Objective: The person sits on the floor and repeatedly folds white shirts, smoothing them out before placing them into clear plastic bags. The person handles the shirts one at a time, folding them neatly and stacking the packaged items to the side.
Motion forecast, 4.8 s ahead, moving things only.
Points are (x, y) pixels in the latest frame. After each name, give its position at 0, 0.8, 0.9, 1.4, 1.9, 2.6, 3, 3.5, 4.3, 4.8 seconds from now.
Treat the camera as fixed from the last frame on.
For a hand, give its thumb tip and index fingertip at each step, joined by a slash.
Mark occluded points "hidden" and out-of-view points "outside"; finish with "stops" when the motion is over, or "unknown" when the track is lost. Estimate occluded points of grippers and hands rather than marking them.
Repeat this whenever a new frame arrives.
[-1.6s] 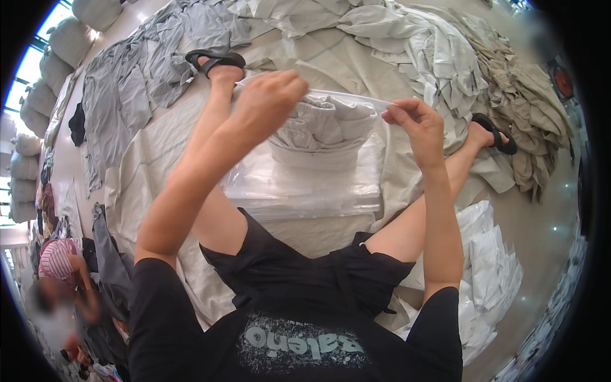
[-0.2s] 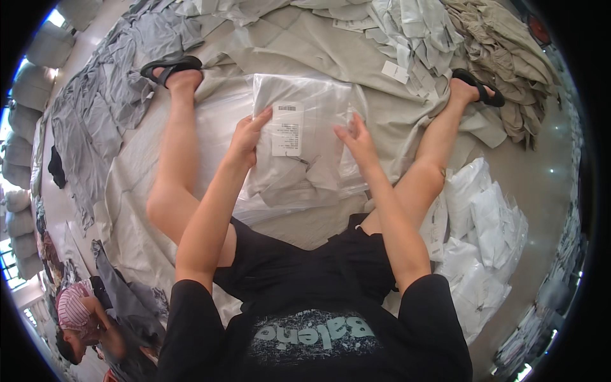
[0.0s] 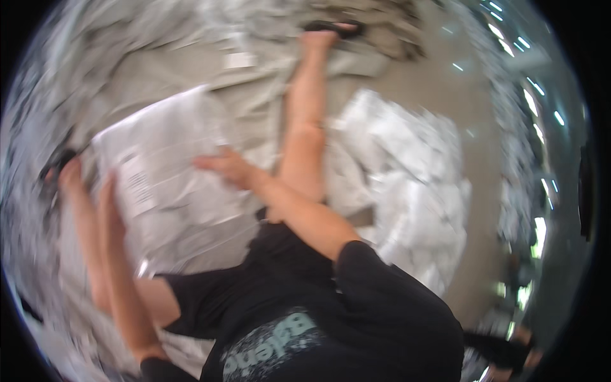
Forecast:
white collared shirt: (259, 4) (259, 4) (259, 4) (253, 4) outside (192, 91) (169, 121) (169, 60) (112, 96) (98, 75)
left hand: (114, 173)/(129, 169) (188, 183)/(180, 163) (186, 189)/(183, 176) (181, 194)/(181, 192) (165, 169)/(163, 156) (145, 156)/(138, 131) (166, 118)/(152, 101) (160, 45)/(149, 69) (86, 92)/(95, 101) unknown
right hand: (203, 162)/(205, 156) (327, 148)/(321, 142) (289, 105)/(285, 98) (273, 18)/(287, 12) (212, 4)/(214, 2) (137, 106)/(132, 108) (126, 112)/(126, 118) (188, 149)/(215, 110) (91, 64)/(102, 64) unknown

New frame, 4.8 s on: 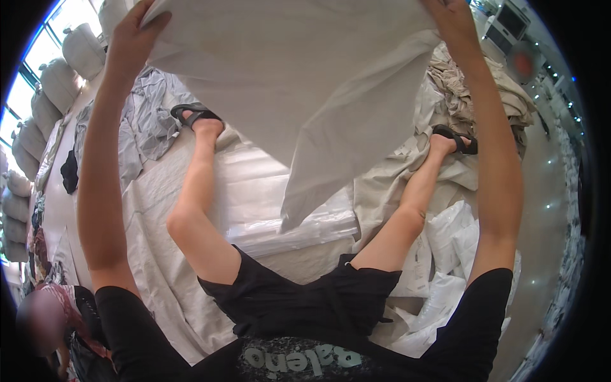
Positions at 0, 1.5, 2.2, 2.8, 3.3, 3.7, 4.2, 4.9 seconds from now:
white collared shirt: (301, 81) (347, 165) (301, 149) (297, 159) (287, 157) (319, 145) (329, 156) (338, 162)
left hand: (170, 18)/(171, 6) (252, 132)/(248, 144) (146, 53)/(135, 63) (210, 181)/(203, 151) (178, 155)/(178, 148) (299, 76)/(303, 73) (319, 198)/(321, 176) (302, 153)/(302, 142)
right hand: outside (453, 122)/(447, 110) (470, 88)/(465, 85) (340, 184)/(345, 164) (271, 128)/(274, 114) (301, 126)/(294, 124) (400, 157)/(378, 154) (394, 149)/(392, 148)

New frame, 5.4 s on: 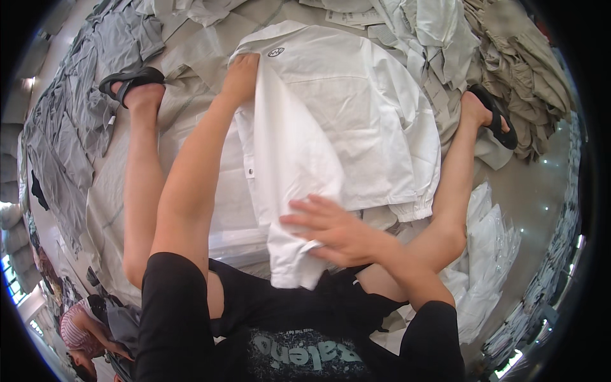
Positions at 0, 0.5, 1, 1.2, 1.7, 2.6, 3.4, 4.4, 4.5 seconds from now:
white collared shirt: (329, 134) (326, 130) (320, 130) (309, 129) (306, 134) (297, 159) (284, 142) (281, 188) (282, 188)
left hand: (258, 70)/(257, 56) (278, 112)/(277, 92) (291, 120)/(289, 106) (286, 117)/(275, 103) (286, 55)/(274, 62) (291, 82)/(278, 71) (286, 110)/(284, 93) (235, 185)/(233, 170) (230, 185)/(230, 173)
right hand: (312, 254)/(290, 234) (388, 159)/(398, 141) (297, 182)/(295, 162) (311, 185)/(309, 169) (393, 136)/(398, 127) (330, 209)/(314, 199) (306, 139)/(311, 121) (347, 194)/(340, 187) (345, 187)/(342, 178)

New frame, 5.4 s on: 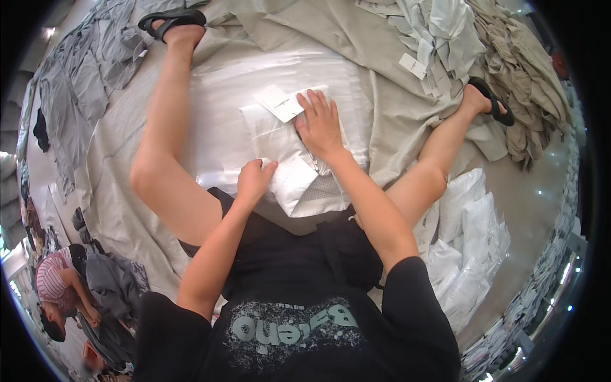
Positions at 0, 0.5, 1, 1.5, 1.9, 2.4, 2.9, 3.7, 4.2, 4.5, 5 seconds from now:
white collared shirt: (296, 153) (296, 149) (300, 133) (305, 140) (309, 145) (320, 130) (379, 145) (320, 208) (323, 208) (339, 209) (332, 204)
clear plastic bag: hidden hidden hidden hidden hidden (263, 127) (270, 125) (268, 161) (270, 159) (304, 158) (299, 164)
left hand: (275, 164)/(260, 168) (279, 146)/(268, 142) (270, 127)/(264, 132) (291, 148)/(276, 142) (294, 156)/(271, 146) (327, 188)/(324, 161) (267, 176)/(269, 171) (260, 179)/(257, 173) (264, 180)/(259, 175) (308, 177)/(304, 173) (293, 186)/(293, 183)
right hand: (298, 119)/(302, 96) (295, 101)/(303, 90) (295, 154)/(311, 146) (331, 138)/(354, 124) (325, 149)/(336, 133) (308, 146)/(321, 126) (378, 147)/(375, 131) (353, 199)/(325, 178) (356, 203)/(334, 184) (343, 202)/(332, 187) (325, 208)/(315, 194)

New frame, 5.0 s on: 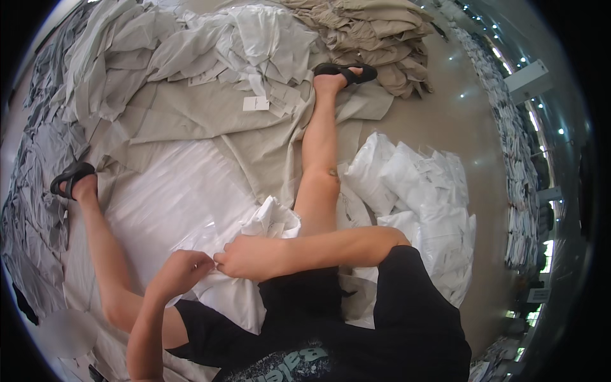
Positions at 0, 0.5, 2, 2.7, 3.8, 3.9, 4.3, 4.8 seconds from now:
white collared shirt: (248, 263) (238, 262) (209, 246) (197, 232) (186, 201) (183, 197) (186, 194) (188, 202)
clear plastic bag: (205, 248) (183, 249) (171, 225) (153, 202) (179, 193) (179, 190) (184, 193) (183, 197)
left hand: (209, 267)/(210, 265) (161, 264)/(162, 258) (159, 252)/(160, 239) (163, 245)/(159, 233) (195, 243)/(182, 237) (191, 232)/(177, 226) (207, 245)/(200, 243) (223, 248)/(213, 245)
right hand: (245, 268)/(230, 263) (254, 256)/(240, 252) (224, 255)/(219, 236) (201, 238)/(199, 229) (182, 216)/(204, 172) (184, 208)/(196, 165) (196, 206)/(197, 174) (230, 227)/(223, 205)

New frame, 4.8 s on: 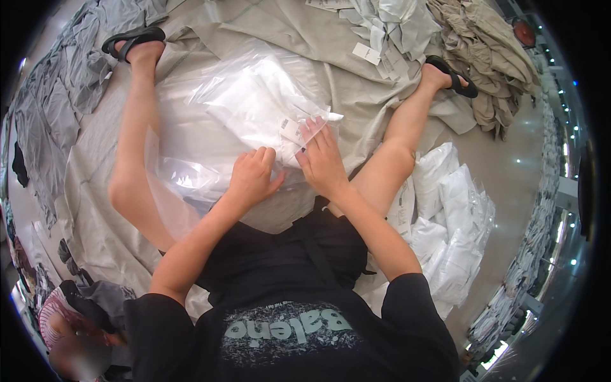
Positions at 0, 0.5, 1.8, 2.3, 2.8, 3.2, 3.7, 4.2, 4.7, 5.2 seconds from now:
white collared shirt: (267, 107) (269, 110) (269, 102) (275, 110) (275, 104) (261, 90) (276, 102) (265, 104) (281, 89) (286, 128)
clear plastic bag: (263, 100) (264, 103) (266, 97) (273, 105) (276, 98) (258, 80) (268, 91) (257, 95) (285, 86) (286, 125)
left hand: (278, 169)/(270, 162) (272, 167)/(268, 166) (274, 162)/(272, 159) (266, 168)/(268, 161) (213, 118)/(214, 114) (163, 59)/(169, 57) (313, 73)/(320, 52) (295, 71)/(294, 65) (210, 109)/(206, 103) (251, 120)/(239, 129)
right hand: (298, 153)/(303, 128) (303, 167)/(303, 134) (292, 120)/(306, 95) (336, 123)/(331, 114) (334, 93)/(330, 90) (344, 62)/(339, 62) (344, 76)/(341, 68) (353, 81)/(348, 76) (388, 85)/(375, 84) (254, 130)/(262, 96)

